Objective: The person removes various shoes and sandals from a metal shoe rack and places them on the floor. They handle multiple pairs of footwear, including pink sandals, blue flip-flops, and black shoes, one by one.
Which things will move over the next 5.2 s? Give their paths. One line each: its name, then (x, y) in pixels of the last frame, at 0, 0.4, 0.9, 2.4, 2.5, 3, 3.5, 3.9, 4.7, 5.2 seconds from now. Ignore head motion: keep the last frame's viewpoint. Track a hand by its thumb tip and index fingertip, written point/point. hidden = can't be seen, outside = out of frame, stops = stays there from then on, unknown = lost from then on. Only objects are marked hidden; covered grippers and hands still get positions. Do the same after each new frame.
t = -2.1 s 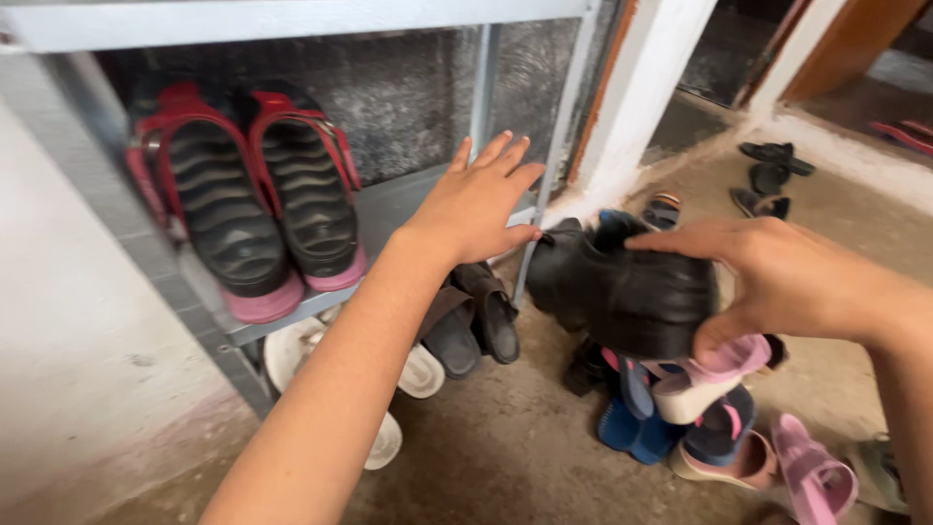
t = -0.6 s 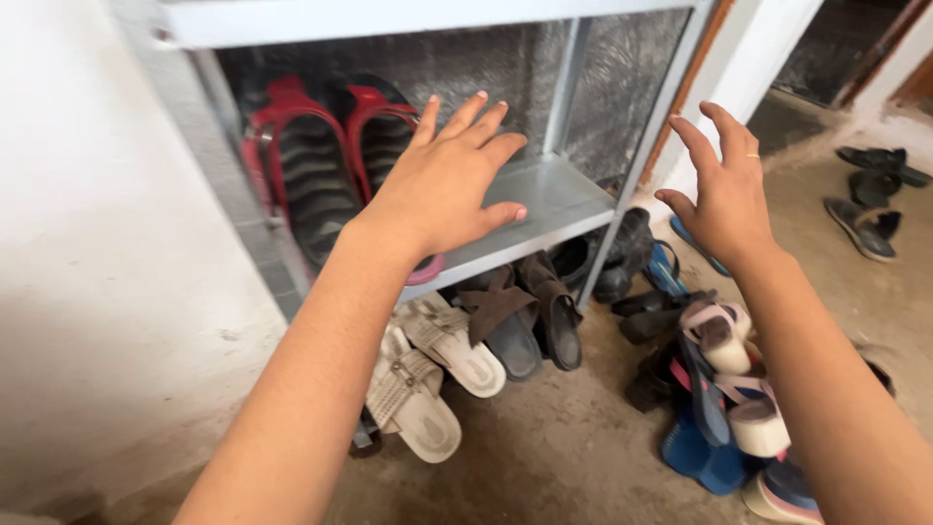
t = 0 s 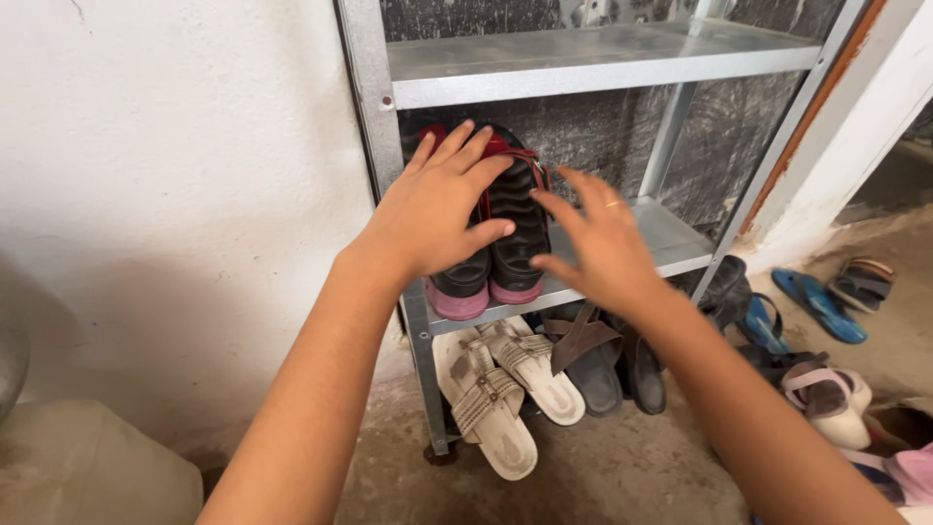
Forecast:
black sandal with red straps: (515, 219) (515, 219) (551, 201) outside stops
black sandal with red straps: (452, 219) (452, 219) (452, 219) (452, 219) (452, 219) (452, 219) (452, 219) (452, 219) (452, 219) (550, 206)
left hand: (506, 233)/(503, 159) (495, 305)/(487, 224) (527, 320)/(511, 236) (878, 515)/(906, 439) (880, 509)/(908, 433) (812, 418)/(825, 335) (539, 299)/(540, 205) (441, 298)/(450, 204) (448, 308)/(448, 204) (523, 315)/(526, 206)
right hand: (538, 265)/(538, 193) (494, 276)/(516, 201) (565, 239)/(568, 203) outside outside (900, 461)/(885, 416) (586, 309)/(580, 238) (467, 286)/(479, 212) (461, 279)/(459, 213) (551, 282)/(549, 210)

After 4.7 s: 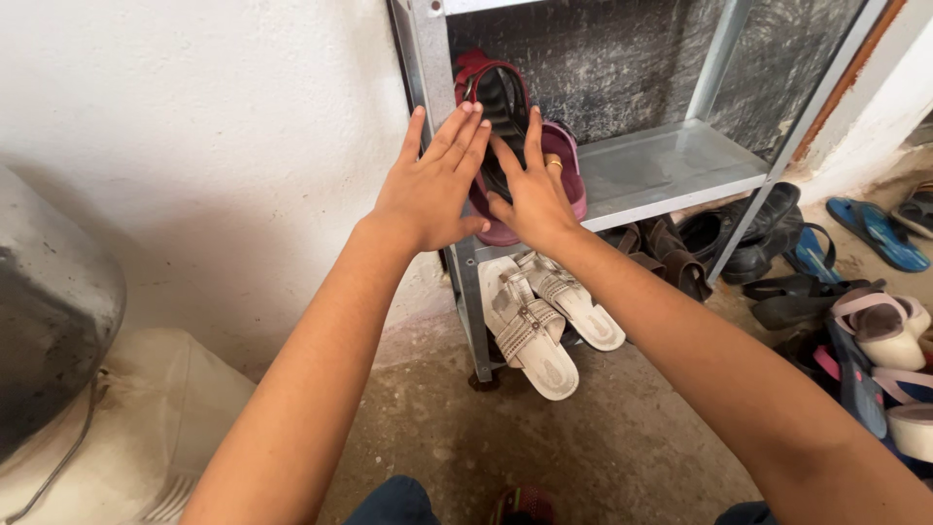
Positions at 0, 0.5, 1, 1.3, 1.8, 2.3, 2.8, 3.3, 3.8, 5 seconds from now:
black sandal with red straps: (496, 124) (588, 117) (922, 173) outside outside outside stops
pink buckle sandal: (563, 172) (563, 172) (563, 172) (563, 172) (563, 172) (563, 172) (563, 172) (563, 172) (563, 172) (579, 156)
left hand: (484, 229)/(480, 122) (559, 233)/(561, 118) (795, 288)/(871, 164) (899, 330)/outside (854, 328)/outside (735, 263)/(772, 161) (559, 233)/(550, 120) (527, 278)/(498, 188) (528, 294)/(498, 209) (538, 286)/(507, 195)
right hand: (494, 205)/(490, 136) (587, 200)/(586, 122) (885, 271)/(916, 173) outside outside outside (603, 230)/(601, 158) (527, 227)/(535, 168) (526, 235)/(540, 182) (590, 193)/(610, 139)

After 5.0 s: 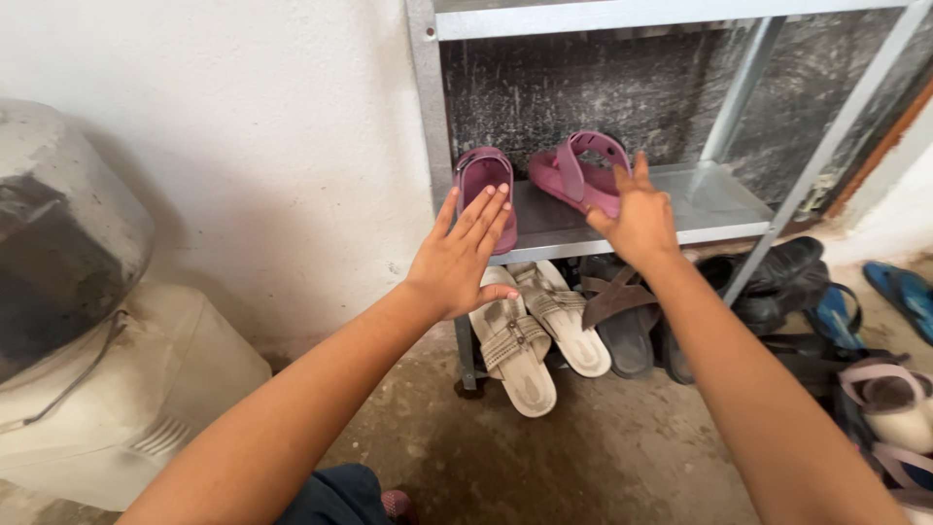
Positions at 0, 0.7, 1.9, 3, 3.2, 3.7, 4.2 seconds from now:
pink buckle sandal: (583, 175) (754, 138) (727, 187) (701, 157) (688, 166) (865, 228) outside
left hand: (520, 296)/(503, 203) (600, 299)/(592, 203) (581, 298)/(568, 217) (586, 300)/(568, 220) (596, 304)/(577, 224) (662, 344)/(666, 259) (729, 418)/(763, 345)
right hand: (592, 213)/(619, 163) (779, 187)/(814, 128) (704, 233)/(724, 212) (710, 198)/(719, 167) (719, 188)/(726, 164) outside outside

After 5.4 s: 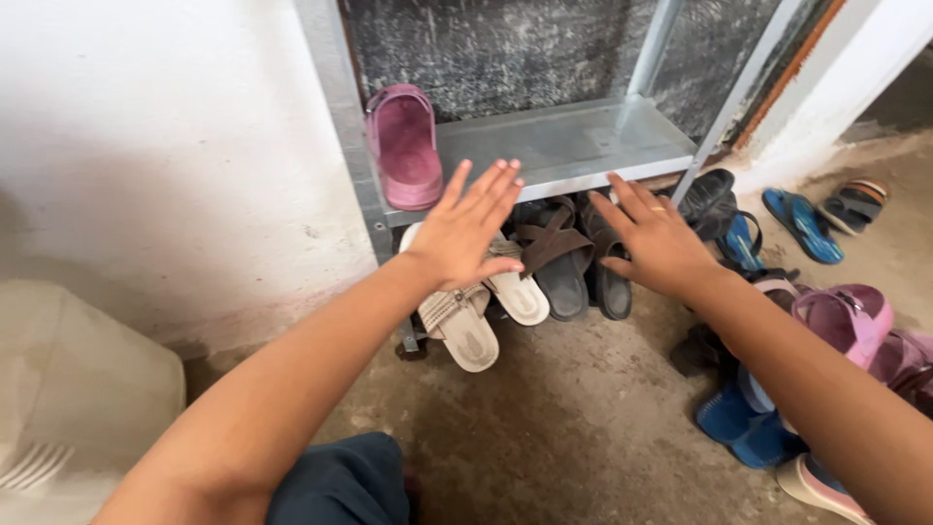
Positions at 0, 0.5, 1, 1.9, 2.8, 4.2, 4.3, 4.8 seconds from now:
pink buckle sandal: (404, 146) (404, 146) (404, 145) (527, 141) (901, 183) (637, 351) (645, 355) (713, 302)
left hand: (522, 269)/(515, 181) (405, 264)/(384, 171) (393, 270)/(382, 181) (427, 270)/(414, 181) (571, 302)/(588, 213) (559, 295)/(571, 226) (557, 295)/(568, 229) (550, 298)/(551, 242)
right hand: (609, 269)/(597, 196) (448, 226)/(434, 144) (392, 218)/(393, 169) (525, 199)/(532, 154) outside (643, 365)/(680, 350) (650, 360)/(683, 353) (740, 323)/(749, 288)

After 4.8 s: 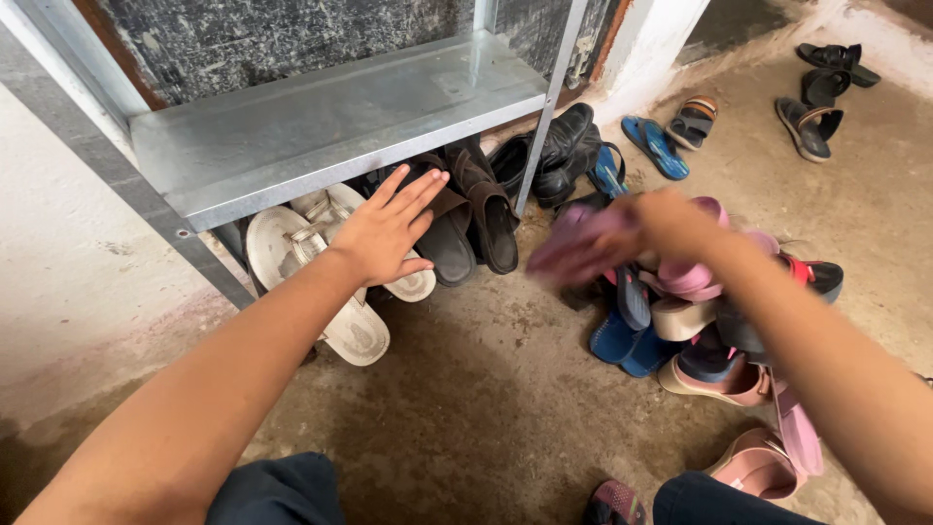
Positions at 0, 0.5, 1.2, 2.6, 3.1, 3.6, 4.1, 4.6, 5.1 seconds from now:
pink buckle sandal: (586, 242) (739, 208) (736, 238) stops
brown cross-strap sandal: (484, 204) (484, 204) (484, 204) (477, 212) (494, 254) (548, 343) (547, 338) stops
brown cross-strap sandal: (442, 226) (442, 226) (442, 226) (442, 226) (442, 226) (442, 226) (442, 226) (442, 226) (432, 209)
left hand: (431, 270)/(423, 208) (435, 273)/(428, 211) (395, 278)/(386, 217) (346, 300)/(340, 234) (394, 299)/(396, 230) (487, 306)/(492, 244) (430, 346)/(435, 281) (398, 366)/(402, 299) (372, 349)/(372, 281)
right hand: (613, 256)/(617, 219) (734, 241)/(752, 213) (650, 256)/(655, 215) (479, 229)/(480, 209) (513, 257)/(507, 232) (568, 345)/(558, 321) (534, 377)/(536, 350) (497, 313)/(501, 286) (443, 231)/(440, 211)

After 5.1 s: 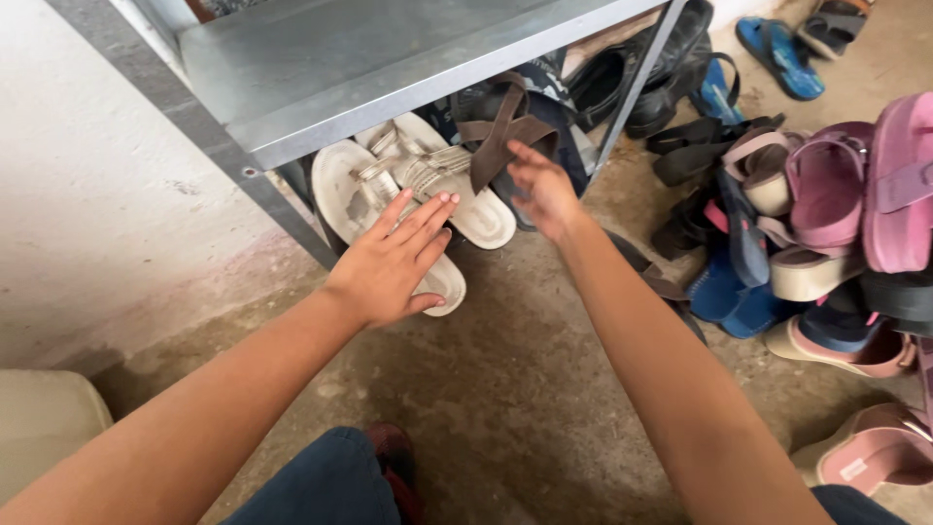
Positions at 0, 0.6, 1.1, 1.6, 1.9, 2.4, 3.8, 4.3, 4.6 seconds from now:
brown cross-strap sandal: (507, 143) (620, 159) (578, 337) (570, 342) (553, 318) stops
white toe-loop sandal: (440, 178) (440, 178) (440, 178) (440, 178) (440, 178) (425, 171) (754, 277) (648, 272) (652, 268)
left hand: (443, 304)/(443, 227) (464, 311)/(468, 232) (478, 325)/(489, 246) (454, 326)/(465, 250) (411, 316)/(422, 241) (374, 314)/(378, 231) (528, 308)/(574, 240) (496, 306)/(537, 238) (455, 297)/(485, 225)
right hand: (515, 170)/(510, 146) (688, 171)/(651, 153) (628, 315)/(603, 306) (589, 316)/(585, 297) (529, 275)/(529, 243) (420, 215)/(426, 190) (742, 271)/(723, 248) (645, 319)/(650, 292) (606, 288)/(625, 243)

